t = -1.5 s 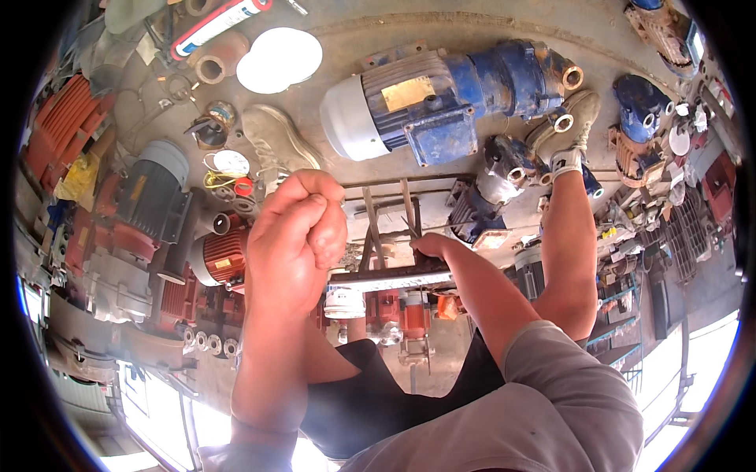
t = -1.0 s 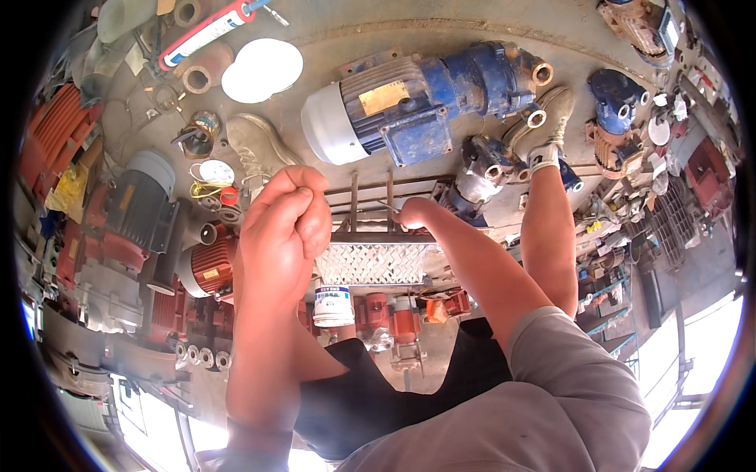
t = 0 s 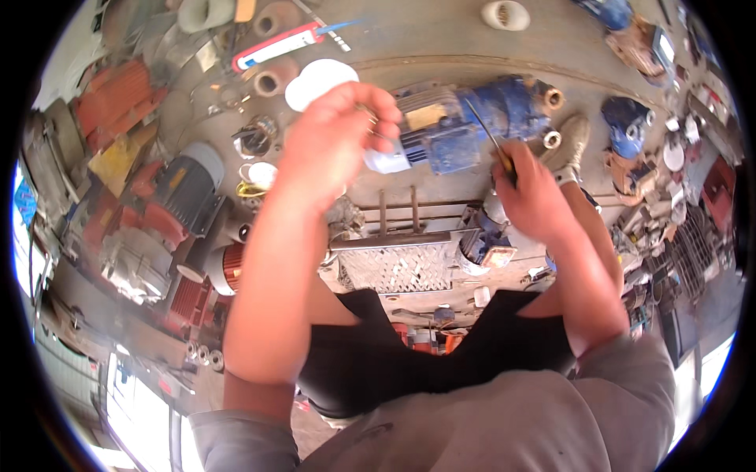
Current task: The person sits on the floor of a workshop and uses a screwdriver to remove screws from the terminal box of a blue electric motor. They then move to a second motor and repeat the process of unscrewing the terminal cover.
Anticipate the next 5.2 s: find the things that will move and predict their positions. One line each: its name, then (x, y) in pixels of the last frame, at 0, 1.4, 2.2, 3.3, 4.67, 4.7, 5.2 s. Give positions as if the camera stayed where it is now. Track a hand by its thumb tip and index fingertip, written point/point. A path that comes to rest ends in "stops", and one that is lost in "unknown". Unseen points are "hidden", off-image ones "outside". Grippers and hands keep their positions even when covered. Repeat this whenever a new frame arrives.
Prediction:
black and yellow screwdriver: (497, 149) (513, 288) (511, 234) (517, 227) (507, 176) (507, 174) (507, 149)
handful of small brass screws: (371, 119) (423, 230) (392, 202) (405, 188) hidden hidden hidden
left hand: (367, 112)/(385, 102) (451, 224)/(460, 218) (405, 183)/(418, 171) (407, 160)/(423, 163) (447, 140)/(445, 132) (450, 140)/(448, 130) (460, 130)/(461, 107)
right hand: (505, 179)/(505, 157) (508, 302)/(515, 279) (536, 251)/(532, 226) (539, 243)/(536, 218) (525, 188)/(523, 169) (525, 186)/(523, 166) (519, 160)/(515, 148)

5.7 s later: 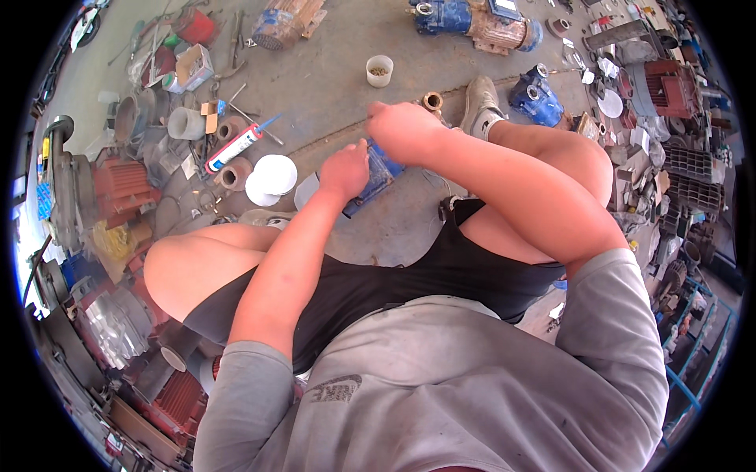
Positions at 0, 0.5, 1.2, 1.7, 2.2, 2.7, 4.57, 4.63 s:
left hand: (365, 157)/(362, 146) (332, 147)/(337, 142) (307, 188)/(315, 172) (328, 171)/(332, 155) (328, 156)/(337, 152) (314, 160)/(326, 154) (326, 152)/(327, 153) (325, 152)/(327, 152)
right hand: (395, 143)/(387, 137) (377, 137)/(383, 126) (381, 140)/(390, 126) (378, 141)/(392, 121) (376, 141)/(393, 125) (378, 143)/(389, 130) (397, 141)/(397, 135) (393, 140)/(392, 136)

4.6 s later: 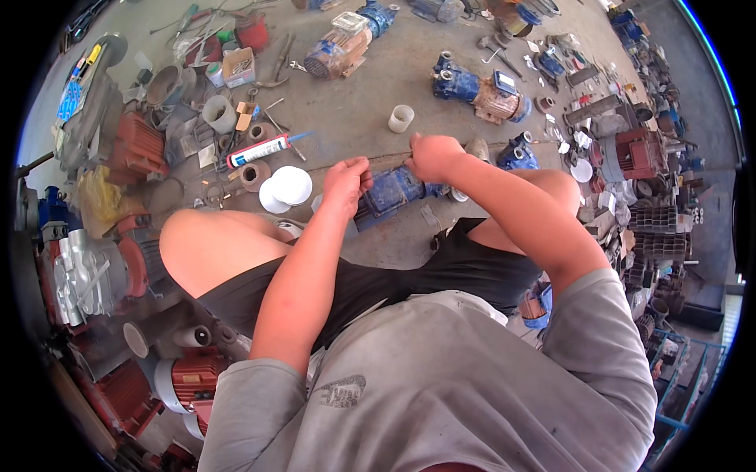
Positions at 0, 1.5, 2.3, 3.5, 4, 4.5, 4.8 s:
black and yellow screwdriver: (403, 163) (406, 156) (416, 160) (410, 203) (403, 207) (398, 209) (389, 214)
left hand: (367, 159)/(366, 161) (366, 160)/(368, 168) (361, 154)/(366, 167) (377, 209)/(380, 216) (376, 213)/(380, 221) (374, 216)/(375, 225) (368, 220)/(366, 224)
right hand: (424, 160)/(421, 159) (412, 155)/(421, 150) (444, 156)/(441, 159) (423, 206)/(425, 197) (409, 218)/(413, 207) (407, 219)/(412, 211) (396, 219)/(410, 211)

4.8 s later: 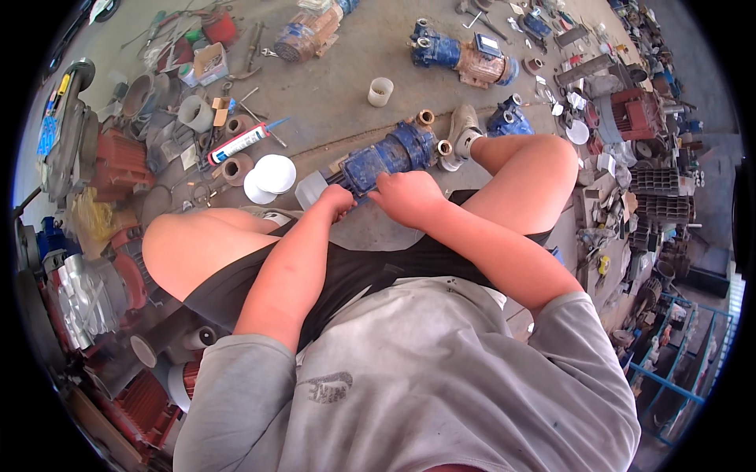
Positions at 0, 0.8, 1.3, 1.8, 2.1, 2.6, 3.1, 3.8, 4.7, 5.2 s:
black and yellow screwdriver: (370, 194) (365, 192) (366, 177) (370, 180) (374, 182) (370, 180) (377, 190) stops
left hand: (354, 201)/(353, 206) (341, 175)/(346, 177) (363, 172)/(374, 164) (384, 191)/(382, 176) (388, 195)/(386, 177) (386, 195)/(383, 181) (385, 200)/(388, 187) (356, 194)/(356, 193) (373, 194)/(375, 195) (370, 199)/(373, 199)
right hand: (378, 198)/(392, 188) (371, 189)/(391, 179) (375, 182)/(395, 168) (373, 183)/(396, 174) (380, 179)/(396, 165) (369, 186)/(386, 178) (385, 195)/(395, 186) (383, 193)/(402, 201) (401, 196)/(405, 193) (394, 194)/(396, 191)

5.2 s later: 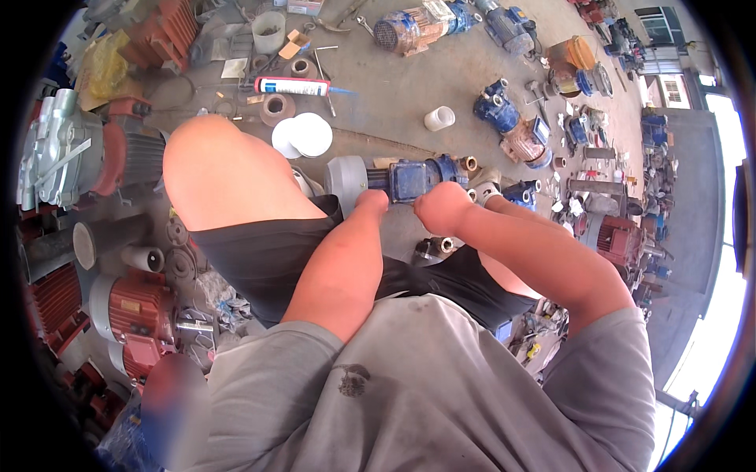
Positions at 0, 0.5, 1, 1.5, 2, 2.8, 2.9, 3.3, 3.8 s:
left hand: (381, 203)/(381, 204) (405, 196)/(404, 205) (404, 200)/(408, 202) (408, 197)/(410, 201) (404, 197)/(406, 202) (405, 199)/(409, 205) (402, 200)/(403, 205) stops
right hand: (430, 214)/(430, 212) (419, 219)/(427, 215) (425, 208)/(434, 215) (430, 208)/(430, 215) (425, 209)/(425, 212) (423, 210)/(425, 215) (420, 219)/(422, 217) (419, 216)/(417, 215) (418, 219)/(414, 218)

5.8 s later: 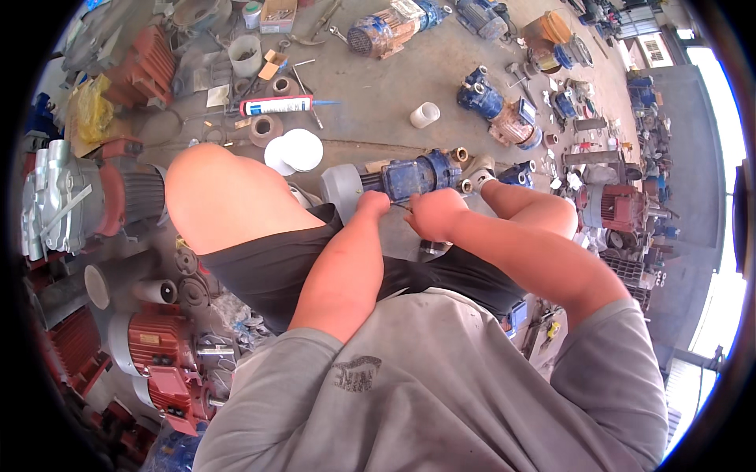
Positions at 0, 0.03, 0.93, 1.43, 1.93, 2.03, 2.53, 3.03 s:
left hand: (382, 200)/(380, 203) (382, 199)/(380, 203) (370, 180)/(369, 184) (405, 134)/(415, 126) (394, 133)/(402, 140) (394, 132)/(401, 145) (402, 130)/(408, 142) (415, 129)/(414, 140)
right hand: (412, 213)/(425, 211) (416, 215)/(426, 213) (423, 219)/(423, 221) (419, 215)/(420, 214) (423, 211)/(423, 210) (423, 214)/(423, 212) (415, 212)/(423, 210) (429, 208)/(429, 210)

